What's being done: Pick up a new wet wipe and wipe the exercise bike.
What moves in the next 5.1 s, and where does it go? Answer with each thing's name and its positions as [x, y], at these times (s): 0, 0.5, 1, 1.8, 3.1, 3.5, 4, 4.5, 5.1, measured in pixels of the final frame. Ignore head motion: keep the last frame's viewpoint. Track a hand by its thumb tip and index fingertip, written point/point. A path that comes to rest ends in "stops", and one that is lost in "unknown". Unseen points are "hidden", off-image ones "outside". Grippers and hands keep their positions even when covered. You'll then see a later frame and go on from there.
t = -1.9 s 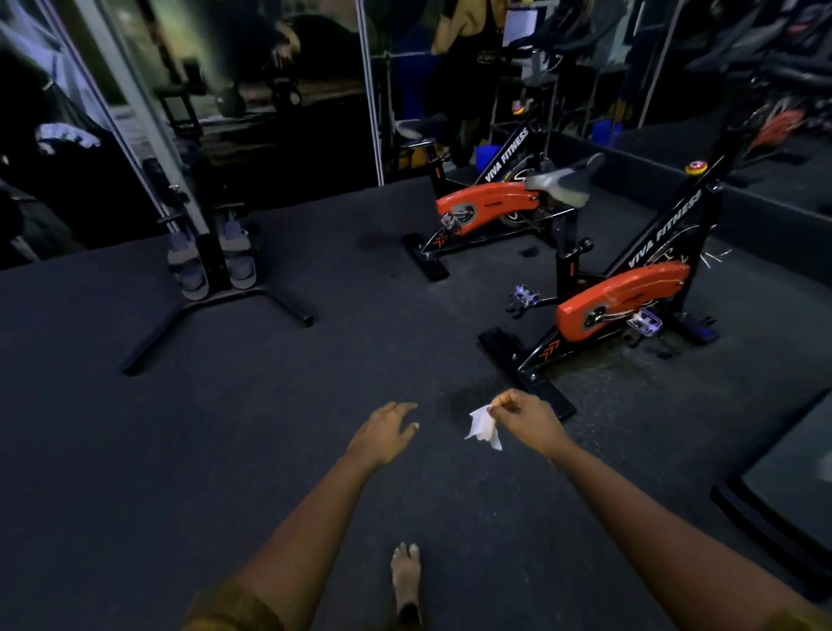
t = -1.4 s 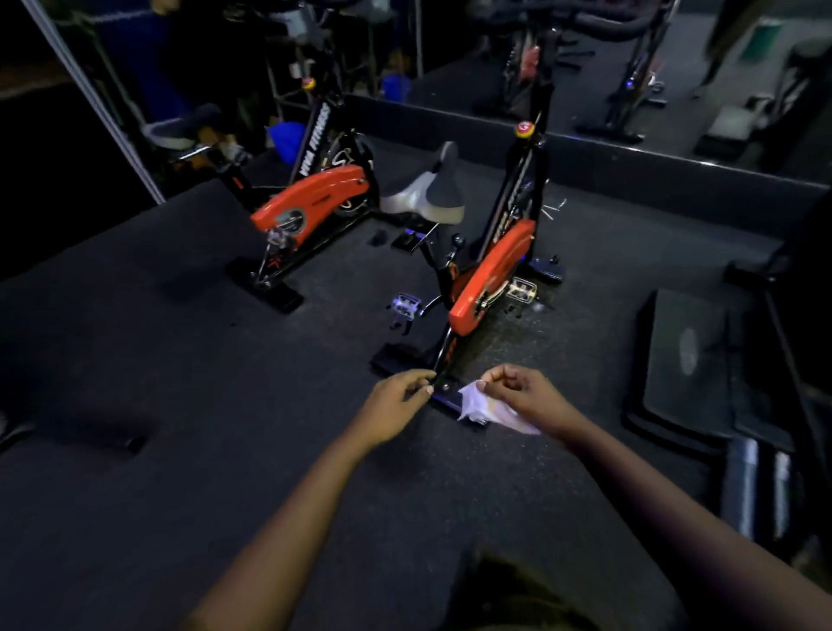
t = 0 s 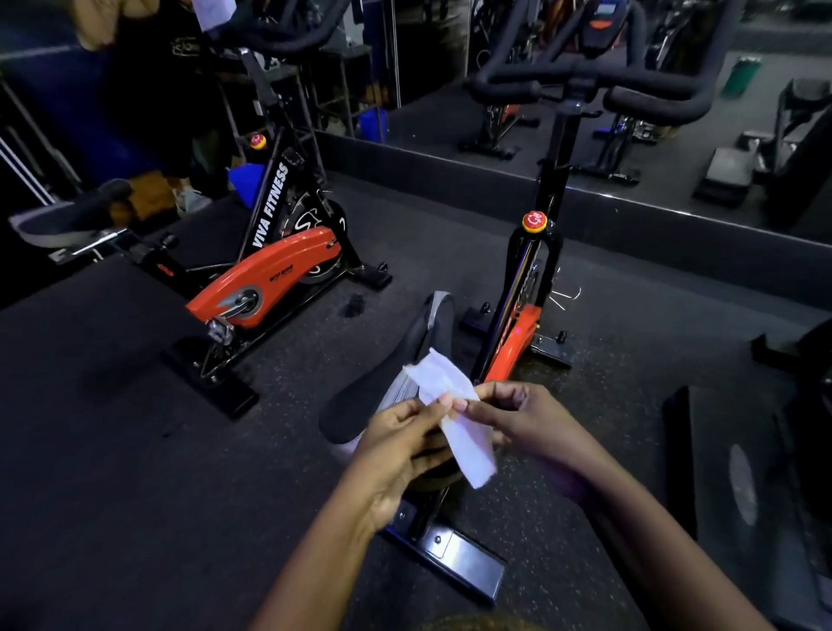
white wet wipe: [455, 414] [457, 424] [458, 453] [362, 371] [414, 324] [442, 292] [444, 375] [429, 321] [440, 325]
left hand: [450, 399]/[461, 407] [439, 413]/[445, 403] [457, 433]/[448, 411] [321, 362]/[360, 373] [390, 353]/[385, 363] stops
right hand: [456, 413]/[455, 411] [461, 420]/[457, 405] [461, 421]/[451, 410] [371, 380]/[355, 369] [420, 316]/[409, 319] [452, 311]/[440, 294] [470, 415]/[440, 370] [437, 351]/[432, 342] [452, 349]/[433, 329]

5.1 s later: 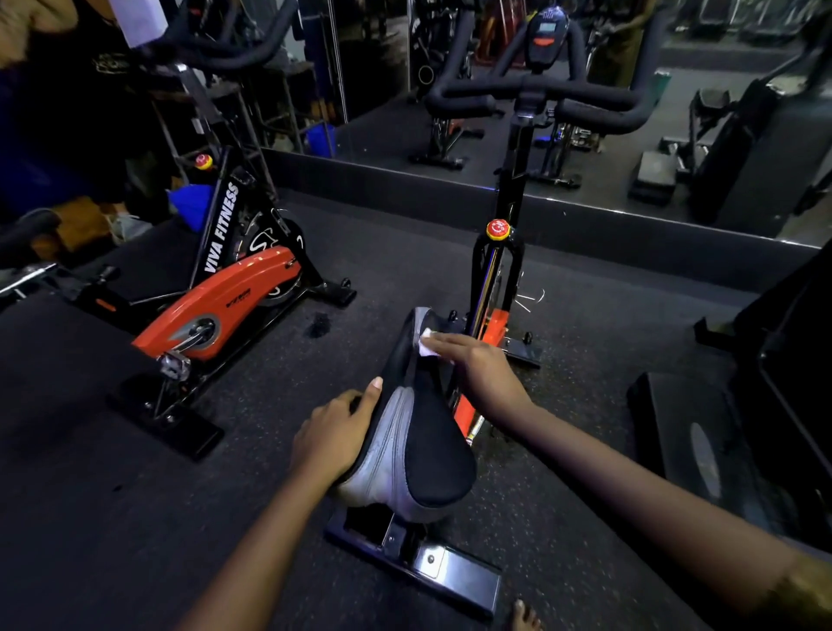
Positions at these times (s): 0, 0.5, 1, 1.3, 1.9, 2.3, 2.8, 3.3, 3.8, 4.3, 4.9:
white wet wipe: [428, 343] [435, 467] [444, 402] [470, 464] [409, 516] [349, 508] [400, 409] [420, 402] [397, 456] [500, 447] [731, 340]
left hand: [378, 378]/[366, 389] [379, 383]/[361, 387] [380, 382]/[364, 391] [378, 382]/[363, 394] [379, 384]/[374, 397] [378, 383]/[391, 404] [373, 371]/[387, 367] [372, 372]/[385, 368] [373, 373]/[384, 368] [423, 382]/[433, 355] [619, 329]/[595, 293]
right hand: [442, 367]/[420, 348] [449, 520]/[414, 490] [471, 430]/[443, 403] [482, 510]/[471, 458] [387, 541]/[416, 502] [335, 531]/[361, 494] [400, 448]/[397, 408] [439, 437]/[422, 395] [406, 517]/[386, 460] [503, 475]/[495, 436] [733, 340]/[713, 337]

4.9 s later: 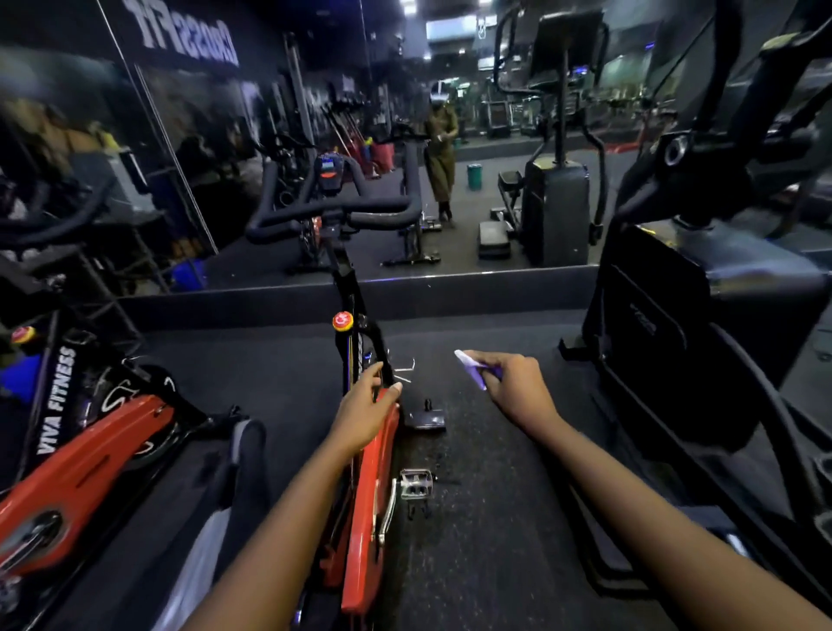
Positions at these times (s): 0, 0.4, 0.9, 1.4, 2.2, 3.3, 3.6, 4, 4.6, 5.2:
white wet wipe: [471, 367] [460, 245] [437, 183] [368, 200] [370, 205] [366, 213] [401, 217] [400, 218] [413, 182] [412, 175]
left hand: [400, 384]/[382, 359] [405, 274]/[386, 259] [407, 191]/[393, 173] [378, 219]/[349, 207] [393, 230]/[350, 210] [399, 222]/[360, 200] [398, 213]/[377, 201] [397, 216]/[376, 205] [419, 195]/[398, 186] [419, 194]/[400, 190]
right hand: [472, 367]/[459, 369] [462, 246]/[455, 252] [441, 184]/[432, 181] [376, 201]/[364, 196] [382, 200]/[370, 210] [377, 210]/[360, 211] [412, 206]/[396, 213] [414, 217]/[398, 218] [431, 195]/[413, 182] [424, 183]/[411, 176]

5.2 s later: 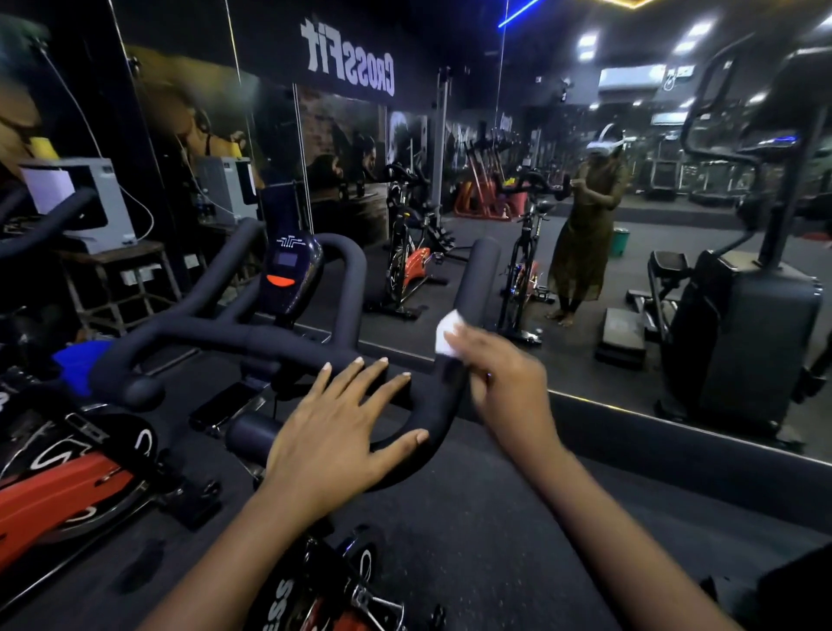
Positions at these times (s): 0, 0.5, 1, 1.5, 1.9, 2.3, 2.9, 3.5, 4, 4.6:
white wet wipe: [450, 334] [440, 365] [482, 280] [466, 259] [452, 288] [478, 243] [469, 364] [265, 336] [346, 366] [322, 360]
left hand: [422, 435]/[412, 359] [417, 440]/[411, 356] [423, 436]/[411, 358] [422, 436]/[411, 357] [424, 434]/[412, 359] [421, 418]/[397, 390] [410, 421]/[395, 366] [313, 375]/[277, 337] [327, 388]/[307, 350] [350, 435]/[333, 425]
right hand: [473, 366]/[449, 334] [459, 396]/[431, 375] [496, 313]/[476, 287] [480, 284]/[464, 268] [463, 319]/[466, 327] [505, 263]/[478, 241] [488, 386]/[470, 350] [283, 340]/[272, 338] [367, 376]/[356, 382] [343, 373]/[332, 379]

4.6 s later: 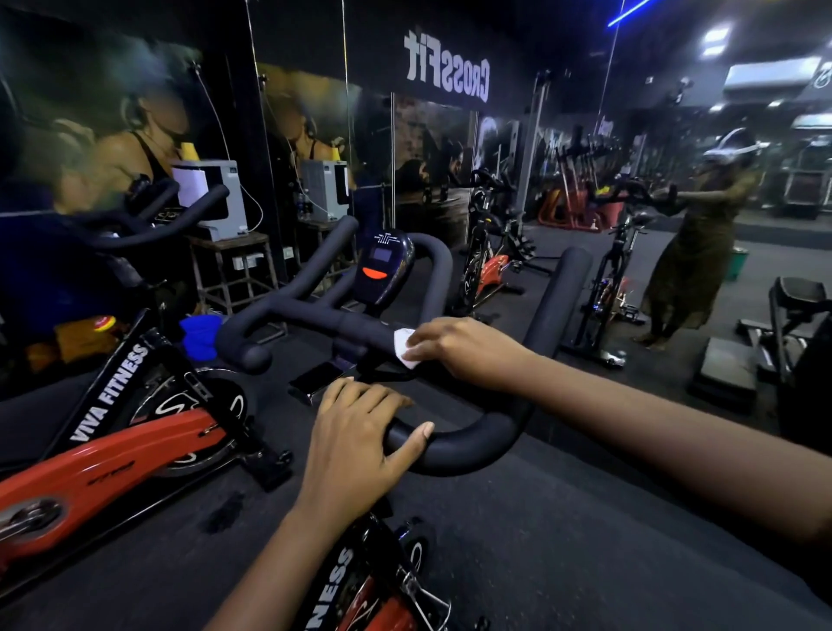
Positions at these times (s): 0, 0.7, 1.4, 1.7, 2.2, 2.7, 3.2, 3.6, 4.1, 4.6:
white wet wipe: [406, 347] [415, 340] [466, 372] [419, 337] [488, 381] [447, 266] [441, 254] [427, 237] [430, 320] [382, 211]
left hand: [427, 418]/[411, 408] [385, 395]/[338, 355] [383, 393]/[320, 371] [383, 389]/[321, 368] [378, 382]/[326, 354] [430, 365]/[407, 320] [431, 364]/[408, 317] [426, 360]/[408, 315] [418, 358]/[406, 313] [343, 311]/[323, 271]
right hand: [425, 362]/[412, 366] [436, 347]/[413, 347] [503, 386]/[470, 385] [450, 341]/[419, 348] [528, 388]/[488, 390] [466, 279]/[441, 270] [463, 267]/[442, 262] [452, 243]/[428, 240] [442, 342]/[426, 341] [403, 223]/[382, 216]

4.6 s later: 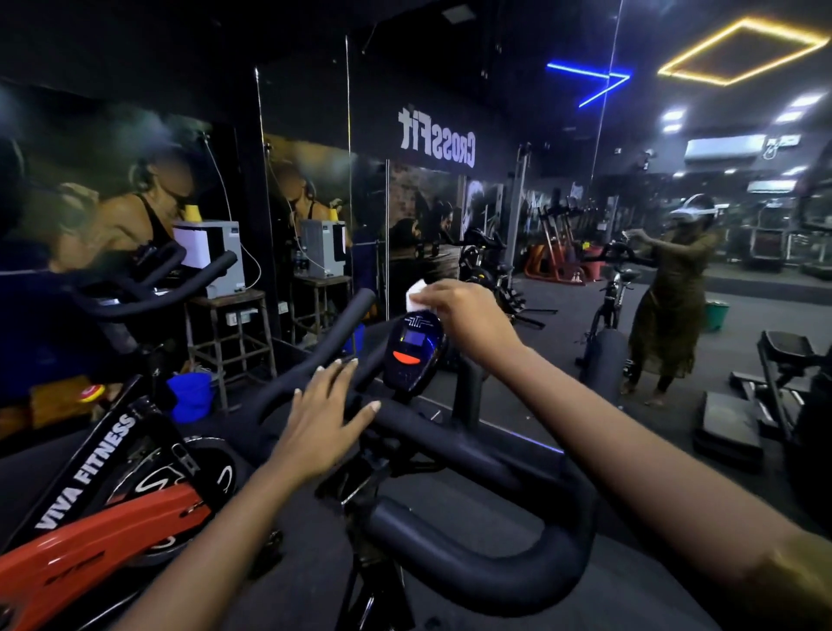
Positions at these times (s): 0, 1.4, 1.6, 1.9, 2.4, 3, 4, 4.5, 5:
white wet wipe: [417, 297] [428, 321] [429, 358] [418, 366] [427, 356] [406, 381] [346, 396] [404, 421] [399, 344]
left hand: [374, 400]/[351, 355] [367, 438]/[369, 373] [366, 438]/[369, 373] [367, 437]/[369, 374] [366, 436]/[370, 374] [365, 438]/[370, 374] [329, 439]/[340, 380] [371, 448]/[383, 399] [381, 437]/[382, 415]
right hand: [440, 310]/[416, 302] [445, 353]/[429, 330] [435, 391]/[419, 368] [441, 377]/[424, 358] [436, 386]/[422, 362] [413, 403]/[413, 398] [356, 399]/[348, 400] [409, 428]/[411, 429] [402, 372]/[399, 367]

